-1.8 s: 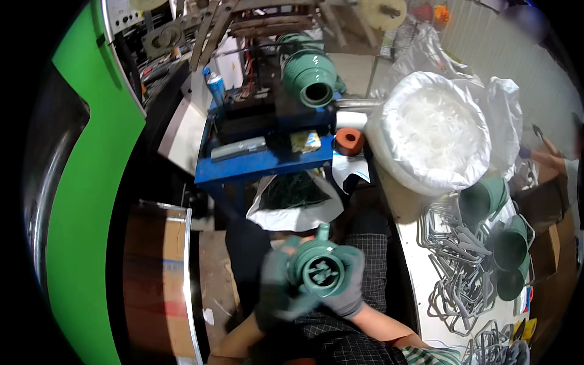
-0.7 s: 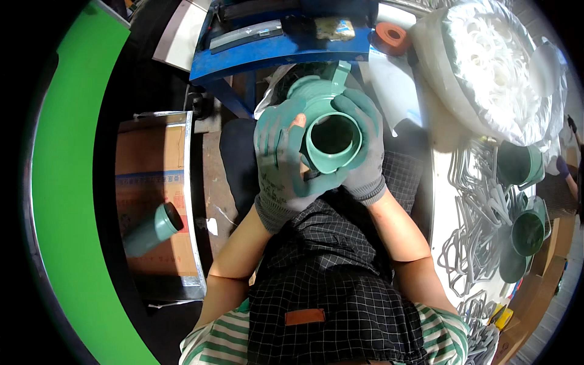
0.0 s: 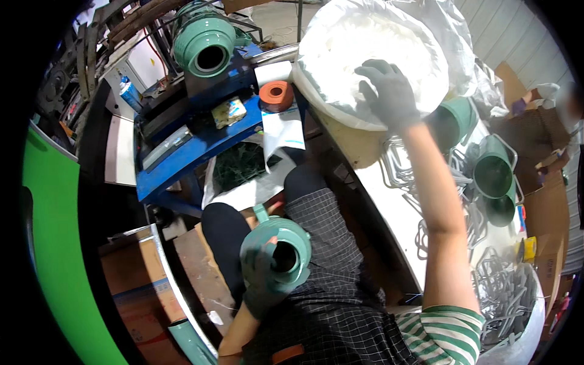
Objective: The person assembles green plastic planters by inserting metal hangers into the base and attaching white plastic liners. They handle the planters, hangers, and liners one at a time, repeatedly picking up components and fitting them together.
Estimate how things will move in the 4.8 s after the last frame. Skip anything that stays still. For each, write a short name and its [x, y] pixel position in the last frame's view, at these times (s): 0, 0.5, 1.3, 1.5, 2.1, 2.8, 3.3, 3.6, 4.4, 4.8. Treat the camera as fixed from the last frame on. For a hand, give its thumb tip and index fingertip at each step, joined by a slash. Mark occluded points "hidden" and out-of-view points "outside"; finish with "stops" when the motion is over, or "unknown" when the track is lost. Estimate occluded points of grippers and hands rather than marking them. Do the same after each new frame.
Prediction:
green plastic jug body: [276, 251] [275, 248] [268, 243] [270, 240] [274, 240] [274, 249] stops
white plastic ring: hidden [284, 173] [261, 248] [267, 247] [269, 252] [271, 258] stops
left hand: [304, 266]/[278, 239] [291, 257]/[270, 238] [284, 261]/[256, 239] [265, 249]/[254, 232] [270, 255]/[271, 242] [291, 177]/[286, 150] [288, 176]/[293, 167] [287, 171]/[288, 162] [306, 171]/[301, 160] [300, 179]/[294, 168]
right hand: [364, 82]/[361, 77] [302, 195]/[294, 179] [289, 264]/[280, 255] [292, 263]/[284, 255] [296, 272]/[287, 261] [327, 136]/[305, 150] [350, 162]/[330, 174] [333, 159]/[324, 169] [310, 172]/[312, 157] [311, 181]/[308, 160]

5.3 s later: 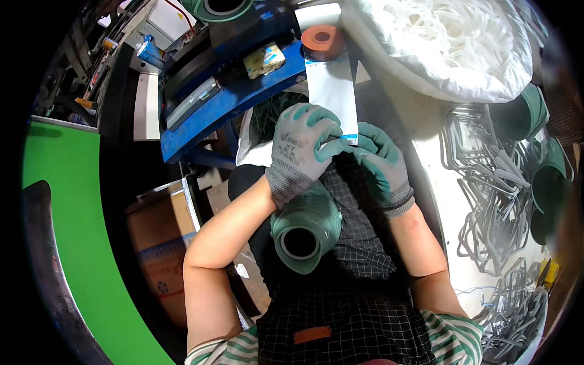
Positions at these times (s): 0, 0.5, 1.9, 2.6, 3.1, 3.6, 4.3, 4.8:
green plastic jug body: [306, 226] [328, 229] [325, 224] [457, 53] outside outside stops
green plastic jug body: [219, 8] [219, 8] [219, 8] [206, 131] [278, 260] [293, 238] [313, 238] [302, 252]
white plastic ring: [299, 243] [352, 259] hidden hidden hidden hidden hidden hidden
left hand: [341, 143]/[334, 134] [309, 215]/[305, 207] [265, 186]/[250, 168] [271, 218]/[247, 216] [290, 282]/[284, 274] [292, 272]/[281, 267] [309, 282]/[305, 277] [297, 228]/[240, 187]
right hand: [357, 152]/[354, 127] [387, 235]/[365, 233] [404, 282]/[409, 212] [530, 197]/[519, 128] outside [256, 23]/[244, 31] [469, 151]/[475, 149] [437, 250]/[449, 221]

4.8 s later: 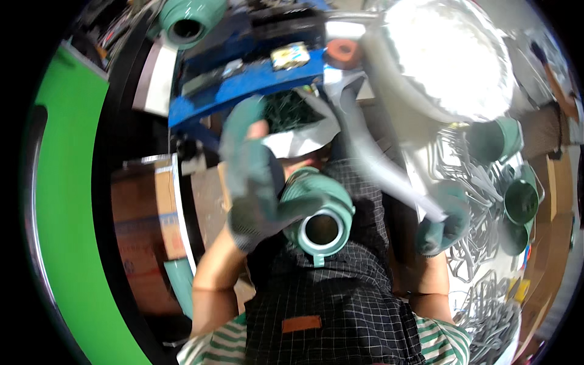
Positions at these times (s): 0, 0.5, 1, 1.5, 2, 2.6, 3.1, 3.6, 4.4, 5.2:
green plastic jug body: [318, 212] [311, 218] [299, 245] [289, 253] [278, 228] [540, 170] [511, 176] stops
grey U-shaped handle: [379, 164] [267, 114] [281, 130] [267, 145] [259, 185] hidden hidden hidden hidden hidden
blue and white label strip: [341, 84] [341, 84] [341, 84] [341, 84] [341, 84] [341, 84] [335, 118] [335, 100] [340, 120] [334, 84]
left hand: [310, 194]/[274, 144] [239, 169]/[252, 172] [236, 207]/[247, 222] [225, 247]/[222, 225] [143, 234]/[142, 176] [272, 150]/[278, 136] [332, 116]/[329, 116] [337, 126]/[329, 133] [333, 188]/[324, 190] [319, 144]/[314, 142]
right hand: [429, 214]/[436, 193] [324, 258]/[325, 196] [316, 254]/[316, 188] [307, 197]/[296, 198] [378, 182]/[366, 165] [531, 155]/[541, 161] [329, 74]/[344, 52] [336, 71]/[342, 56] [331, 67]/[341, 51] [321, 134]/[319, 132]

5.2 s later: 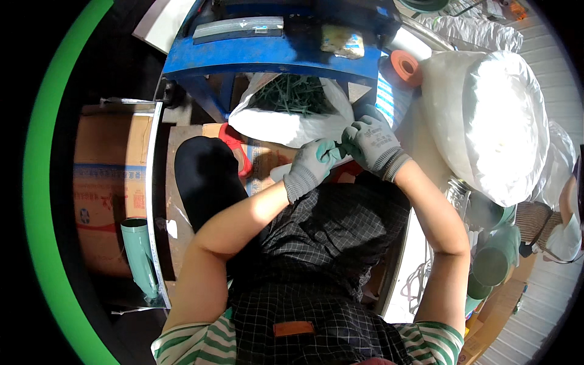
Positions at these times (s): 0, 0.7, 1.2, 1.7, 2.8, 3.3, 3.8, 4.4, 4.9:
blue and white label strip: [387, 100] [387, 98] [380, 135] stops
piece of white backing paper: [285, 171] [345, 199] [320, 222] [351, 242] hidden hidden hidden hidden hidden
left hand: [340, 153]/[334, 147] [345, 157]/[353, 158] [347, 187]/[343, 181] [365, 238]/[373, 226] [388, 211]/[384, 212] [390, 225]/[397, 222] [381, 218]/[384, 213] [224, 192]/[215, 183] [162, 271]/[150, 274]
right hand: [349, 146]/[348, 143] [352, 147]/[354, 136] [374, 147]/[390, 127] [358, 244]/[351, 234] [371, 246]/[367, 243] [359, 241]/[355, 239] [356, 235]/[353, 235] [393, 222]/[400, 211] [358, 224]/[367, 204]

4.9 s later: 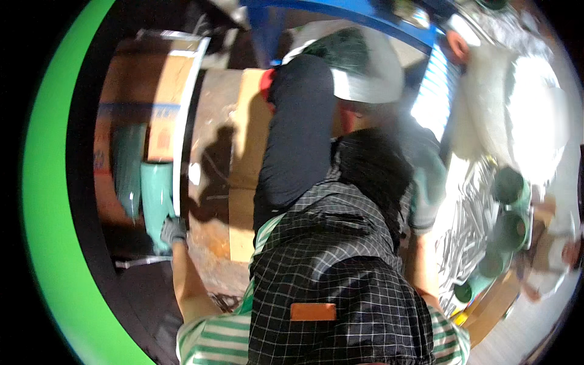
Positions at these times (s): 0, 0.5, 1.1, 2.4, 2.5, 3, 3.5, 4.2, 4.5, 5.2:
green plastic jug body: [158, 205] [278, 42] [442, 181] [453, 121] [466, 103] [456, 181] [464, 183] [446, 150] [444, 155] [442, 156]
left hand: [177, 218]/[163, 222] [183, 173]/[188, 151] [396, 201]/[403, 157] [386, 193]/[419, 139] [396, 172]/[428, 102] [402, 195]/[432, 154] [413, 199]/[437, 159] [384, 167]/[396, 150] [396, 176]/[401, 154] [405, 150]/[420, 134]
right hand: [418, 169]/[427, 152] [321, 186]/[346, 111] [399, 215]/[429, 178] [388, 147]/[420, 109] [399, 128]/[437, 92] [476, 192]/[484, 167] [526, 136]/[527, 131] [408, 192]/[424, 160] [402, 191]/[413, 168] [384, 165]/[384, 149]

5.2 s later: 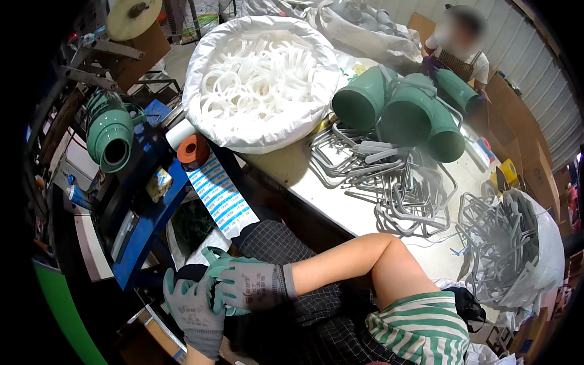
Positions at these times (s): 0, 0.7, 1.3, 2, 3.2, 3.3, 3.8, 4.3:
green plastic jug body: [222, 278] [229, 281] [256, 268] [265, 299] [282, 281] [281, 282] [286, 281] [276, 287]
left hand: [217, 297]/[209, 282] [219, 302]/[213, 298] [260, 288]/[239, 271] [199, 180]/[190, 174] [177, 176]/[175, 176] [177, 176]/[174, 175] [179, 187]/[176, 185] [184, 236]/[183, 231]
right hand: [235, 301]/[226, 296] [243, 307]/[235, 301] [306, 282]/[288, 239] [338, 295]/[312, 257] [317, 303]/[290, 258] [317, 303]/[290, 258] [311, 304]/[284, 257] [312, 307]/[283, 260]

